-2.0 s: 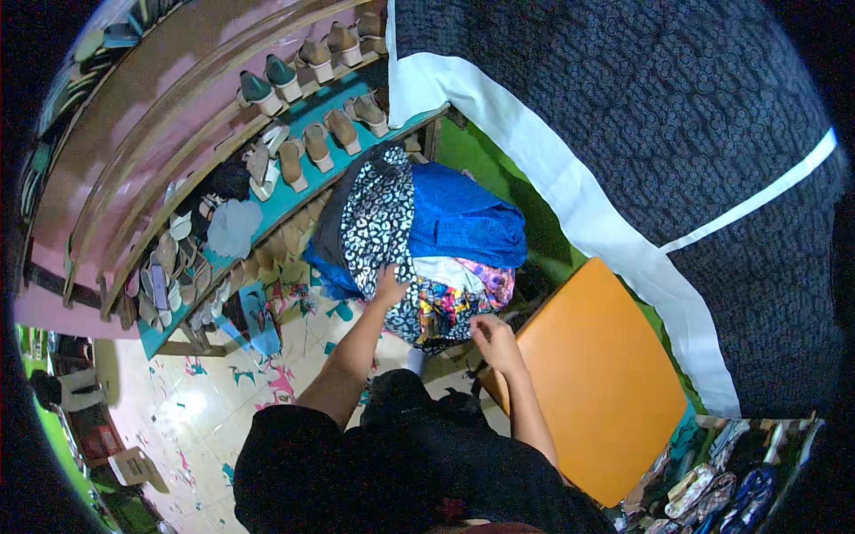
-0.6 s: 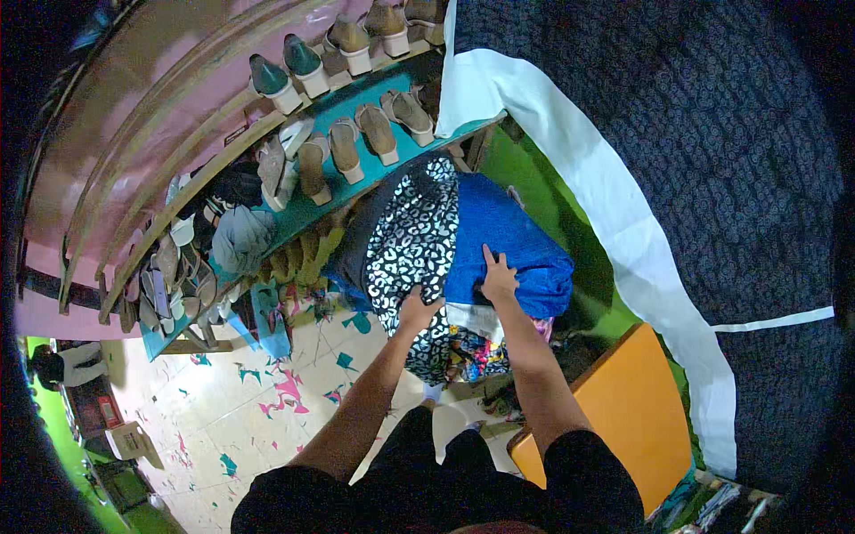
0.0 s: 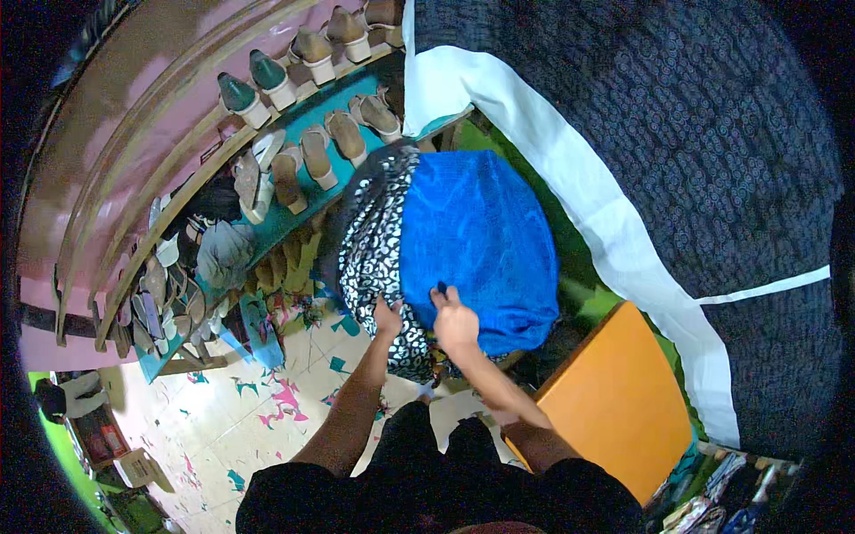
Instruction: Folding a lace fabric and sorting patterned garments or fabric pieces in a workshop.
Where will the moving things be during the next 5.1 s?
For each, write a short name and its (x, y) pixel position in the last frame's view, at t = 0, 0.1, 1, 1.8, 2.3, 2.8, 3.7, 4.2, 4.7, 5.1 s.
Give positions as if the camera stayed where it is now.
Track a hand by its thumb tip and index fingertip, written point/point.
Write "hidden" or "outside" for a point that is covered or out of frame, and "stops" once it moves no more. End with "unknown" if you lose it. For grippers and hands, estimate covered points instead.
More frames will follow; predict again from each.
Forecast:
black and silver leopard-print fabric: (373, 254) (361, 253) (285, 288) (267, 360) (304, 386) (270, 430) (298, 397) (320, 386) stops
blue lace fabric: (478, 251) (470, 248) (442, 243) (443, 251) (464, 232) (479, 231) (452, 228) (418, 247) stops
multicolored leaf-print fabric with white backing: (442, 363) (442, 363) (442, 363) (442, 363) (442, 363) (442, 363) (442, 363) (407, 332) (417, 347) (413, 347)
left hand: (396, 303)/(377, 295) (386, 308)/(368, 300) (340, 365)/(319, 359) (297, 413)/(269, 403) (227, 430)/(205, 429) (175, 486)/(149, 481) (211, 408)/(202, 403) (285, 393)/(274, 389) (282, 395)/(277, 392) (293, 400)/(284, 396)
right hand: (443, 312)/(434, 294) (436, 330)/(429, 311) (440, 293)/(460, 258) (455, 308)/(479, 274) (472, 307)/(487, 276) (469, 320)/(486, 280) (445, 296)/(472, 275) (445, 323)/(459, 309) (448, 356)/(450, 352) (402, 398)/(424, 355)

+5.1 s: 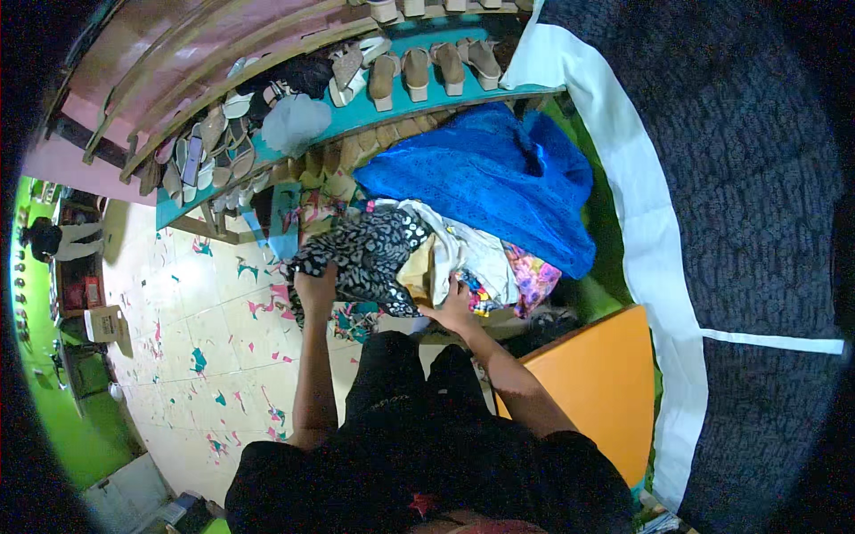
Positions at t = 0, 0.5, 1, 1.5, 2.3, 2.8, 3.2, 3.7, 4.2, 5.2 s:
black and silver leopard-print fabric: (367, 256) (361, 275) (361, 293) (345, 326) (342, 293) (370, 288) (375, 282) (406, 236) (461, 347) (387, 355)
multicolored leaf-print fabric with white backing: (458, 260) (455, 253) (445, 283) (422, 368) (395, 323) (376, 393) (333, 462) (233, 523) (170, 529) (580, 463)
left hand: (329, 263)/(320, 258) (339, 312)/(328, 309) (345, 335)/(333, 323) (362, 362)/(357, 364) (338, 388)/(331, 375) (312, 350)/(310, 343) (326, 338)/(334, 335) (332, 314)/(341, 308) (321, 328)/(324, 315) (340, 337)/(337, 330)
right hand: (423, 309)/(458, 277) (452, 286)/(468, 271) (420, 325)/(428, 321) (394, 387)/(390, 381) (443, 316)/(469, 315) (378, 404)/(384, 396) (335, 437)/(348, 431) (226, 485)/(236, 478) (227, 450)/(242, 438) (556, 431)/(572, 437)

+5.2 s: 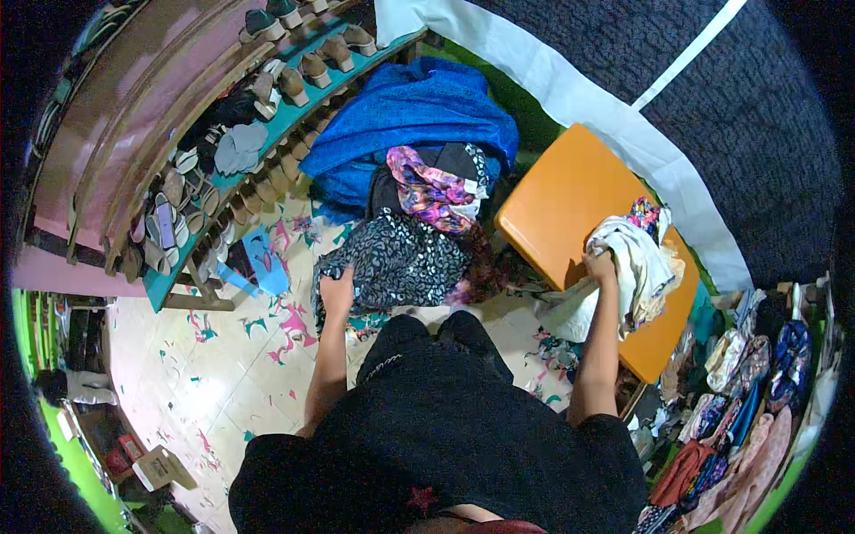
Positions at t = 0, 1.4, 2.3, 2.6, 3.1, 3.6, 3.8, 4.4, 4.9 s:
black and silver leopard-print fabric: (398, 263) (362, 276) (323, 243) (330, 147) (383, 101) (410, 125) (388, 121) (398, 118) (403, 139)
pink and purple floral fabric: (432, 190) (376, 218) (419, 239) (388, 133) (469, 122) (478, 98) stops
left hand: (349, 267)/(344, 270) (347, 278)/(345, 286) (268, 195)/(270, 180) (216, 25)/outside outside (382, 167)/(390, 157) (396, 164)/(398, 157) (423, 182)/(412, 175) (429, 245)/(429, 250)
right hand: (584, 254)/(603, 254) (404, 235)/(409, 227) (340, 221)/(333, 187) (347, 80)/(339, 40) (434, 25)/(442, 18) (405, 135)/(408, 117) (420, 134)/(422, 117) (452, 175)/(453, 162) (492, 284)/(493, 279)

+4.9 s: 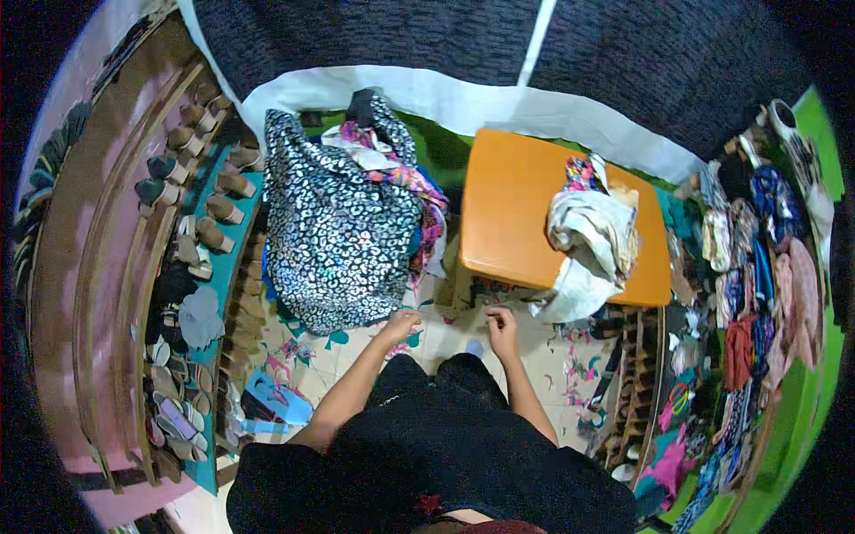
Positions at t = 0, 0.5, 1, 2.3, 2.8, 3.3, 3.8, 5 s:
multicolored leaf-print fabric with white backing: (592, 238) (592, 238) (585, 236) (581, 203) (544, 215) (582, 204) (556, 226) (536, 215)
left hand: (419, 315)/(421, 318) (522, 269)/(519, 267) (545, 230)/(533, 227) (450, 150)/(447, 151) (489, 217)/(469, 227) (448, 154)/(445, 146) (505, 224)/(496, 224) (495, 261)/(488, 257)
right hand: (491, 317)/(490, 312) (574, 314)/(573, 307) (624, 285)/(632, 277) (673, 241)/(675, 234) (635, 247)/(639, 239) (685, 195)/(698, 192) (643, 274)/(641, 268) (582, 152)/(577, 150)

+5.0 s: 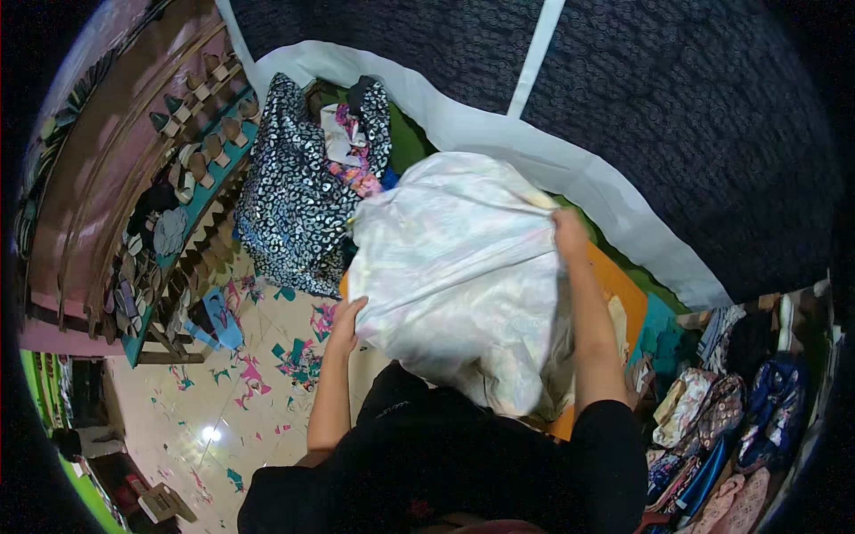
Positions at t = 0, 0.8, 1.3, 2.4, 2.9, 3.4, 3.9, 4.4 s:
multicolored leaf-print fabric with white backing: (461, 274) (519, 286) (524, 293) (514, 328) (462, 359) (467, 364) (439, 335) (439, 340)
left hand: (365, 303)/(367, 296) (413, 290)/(415, 295) (421, 284)/(414, 275) (390, 354)/(392, 350) (311, 322)/(317, 311) (338, 370)/(334, 354) (333, 389)/(330, 371) (321, 382)/(322, 370)
right hand: (559, 222)/(554, 218) (608, 335)/(627, 335) (583, 359)/(601, 347) (565, 432)/(562, 429) (534, 500)/(536, 482) (581, 468)/(602, 475) (421, 424)/(417, 404) (453, 447)/(462, 450)

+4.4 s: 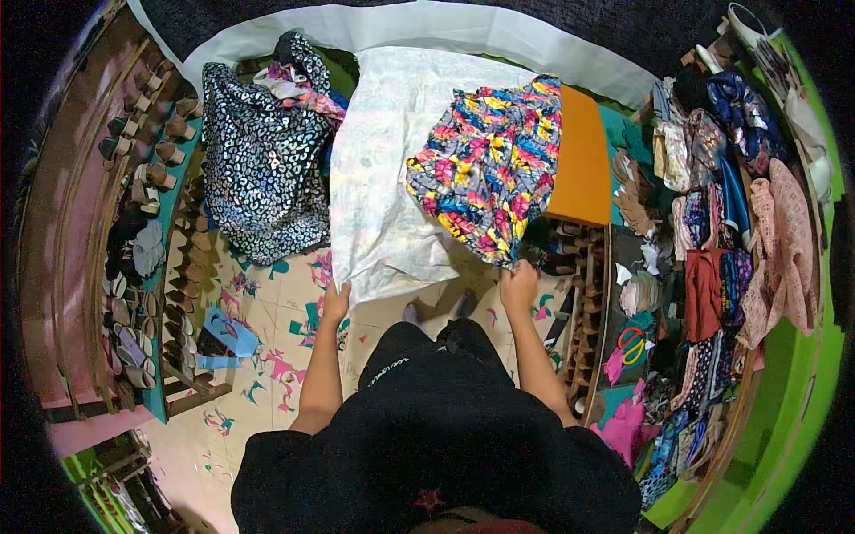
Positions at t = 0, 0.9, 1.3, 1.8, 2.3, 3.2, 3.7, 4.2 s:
multicolored leaf-print fabric with white backing: (441, 171) (452, 215) (453, 242) (446, 261) (470, 258) (451, 132) (459, 137) (469, 152)
left hand: (349, 284)/(345, 277) (349, 324)/(353, 319) (383, 372)/(380, 361) (382, 396)/(380, 380) (329, 310)/(340, 287) (338, 167)/(323, 170) (338, 201)/(338, 202) (380, 173)/(357, 153)
right hand: (505, 269)/(515, 268) (576, 289)/(587, 284) (552, 320)/(558, 314) (563, 319)/(558, 312) (601, 292)/(597, 276) (565, 179)/(581, 187) (573, 209)/(579, 204) (577, 211)/(577, 210)

